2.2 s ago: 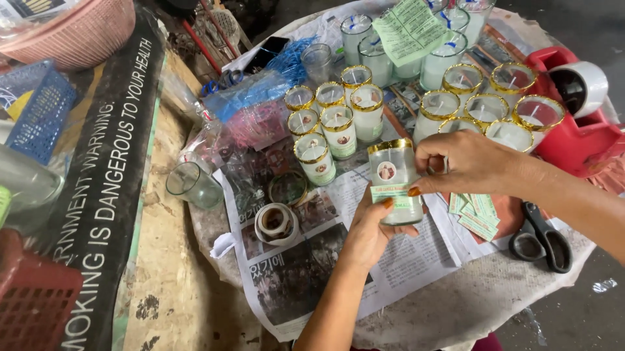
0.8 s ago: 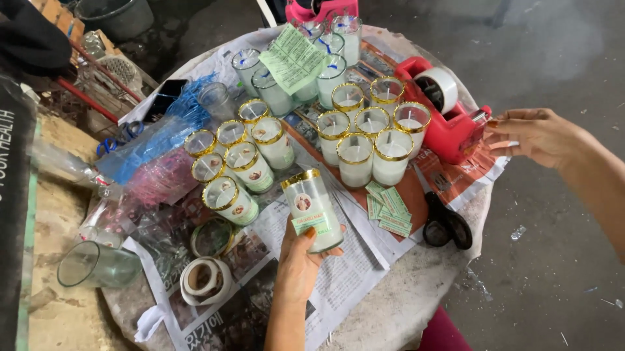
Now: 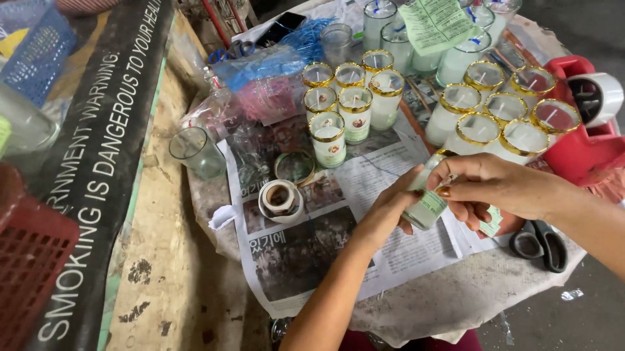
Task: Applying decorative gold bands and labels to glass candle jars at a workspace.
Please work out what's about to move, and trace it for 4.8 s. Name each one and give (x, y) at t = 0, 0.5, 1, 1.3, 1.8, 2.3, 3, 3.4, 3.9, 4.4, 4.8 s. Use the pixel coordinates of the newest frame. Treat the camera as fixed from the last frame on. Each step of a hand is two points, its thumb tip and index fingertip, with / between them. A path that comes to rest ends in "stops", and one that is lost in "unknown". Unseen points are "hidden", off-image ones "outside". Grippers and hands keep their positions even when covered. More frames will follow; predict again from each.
gold-rimmed candle jar with portrait sticker: (430, 190) (433, 193) (427, 186) (425, 165) (388, 125) stops
gold-rimmed white candle jar: (481, 83) (481, 83) (481, 83) (481, 83) (481, 83) (484, 83) (429, 164) (410, 189) (410, 189) (412, 182) (400, 170)
small green paper label: (432, 203) (434, 203) (432, 193) (432, 187) hidden hidden hidden hidden hidden hidden hidden
small green paper label: hidden hidden hidden hidden hidden hidden hidden hidden (483, 194) (495, 186) (407, 190)
left hand: (417, 193)/(422, 164) (416, 197)/(425, 164) (440, 214)/(410, 154) (435, 200)/(394, 144) (404, 179)/(356, 149) (400, 177)/(359, 147) (368, 170)/(356, 150) (376, 171)/(374, 154) (380, 174)/(378, 155) (420, 209)/(405, 175) (378, 164)/(399, 155)
right hand: (444, 192)/(432, 197) (442, 193)/(430, 193) (422, 171)/(422, 165) (433, 160)/(432, 104) (382, 137)/(397, 85) (460, 78)/(483, 44) (432, 165)/(423, 118) (483, 169)/(474, 167) (504, 202)/(483, 185) (522, 192)/(511, 183) (425, 188)/(423, 183)

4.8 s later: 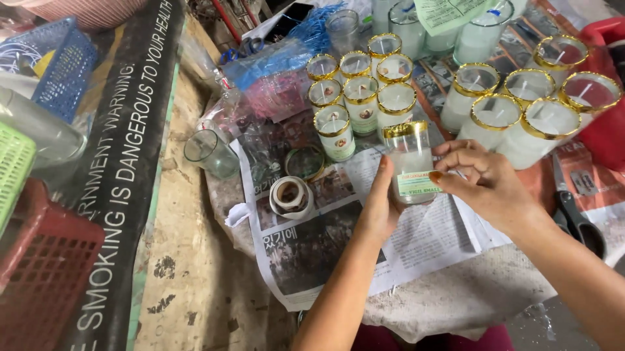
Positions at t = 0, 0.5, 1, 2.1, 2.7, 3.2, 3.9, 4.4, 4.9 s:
gold-rimmed white candle jar: (410, 162) (408, 157) (399, 161) (411, 161) (422, 169) (425, 172) (423, 174) (426, 174) (437, 175)
small green paper label: (418, 182) (413, 174) (401, 177) (414, 177) (424, 185) (415, 189) (419, 188) (421, 189) (438, 188)
left hand: (386, 158)/(410, 146) (413, 182)/(402, 142) (407, 184)/(399, 148) (416, 187)/(407, 147) (430, 192)/(419, 149) (415, 193)/(427, 177) (422, 196)/(419, 161) (426, 194)/(420, 164) (425, 185)/(420, 151)
right hand: (436, 180)/(435, 175) (435, 171)/(433, 163) outside outside (451, 178)/(460, 187) (516, 175)/(522, 164) outside outside (464, 177)/(448, 182)

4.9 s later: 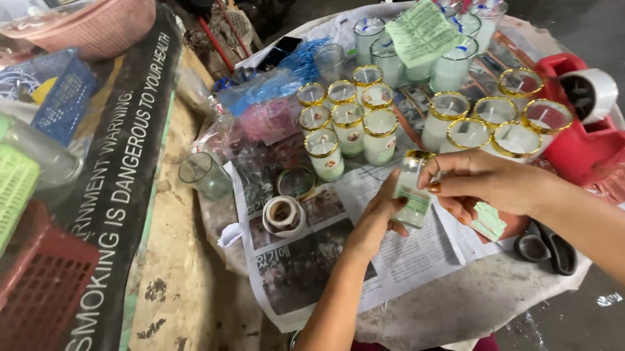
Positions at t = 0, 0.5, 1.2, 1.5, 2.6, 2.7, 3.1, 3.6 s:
gold-rimmed white candle jar: (414, 189) (419, 193) (409, 188) (403, 170) (359, 187) stops
white roll of stickers: (283, 214) (283, 214) (283, 214) (283, 214) (272, 201) (272, 202) (281, 209) (286, 210)
left hand: (403, 199)/(398, 167) (405, 201)/(406, 169) (422, 218)/(388, 164) (416, 203)/(367, 149) (248, 224)/(242, 206) (245, 231)/(237, 214) (254, 247)/(247, 229) (284, 245)/(284, 240)
right hand: (436, 189)/(423, 195) (420, 194)/(414, 200) (403, 184)/(396, 167) (415, 186)/(420, 147) (264, 218)/(277, 201) (266, 216)/(276, 202) (297, 213)/(281, 211) (308, 223)/(304, 220)

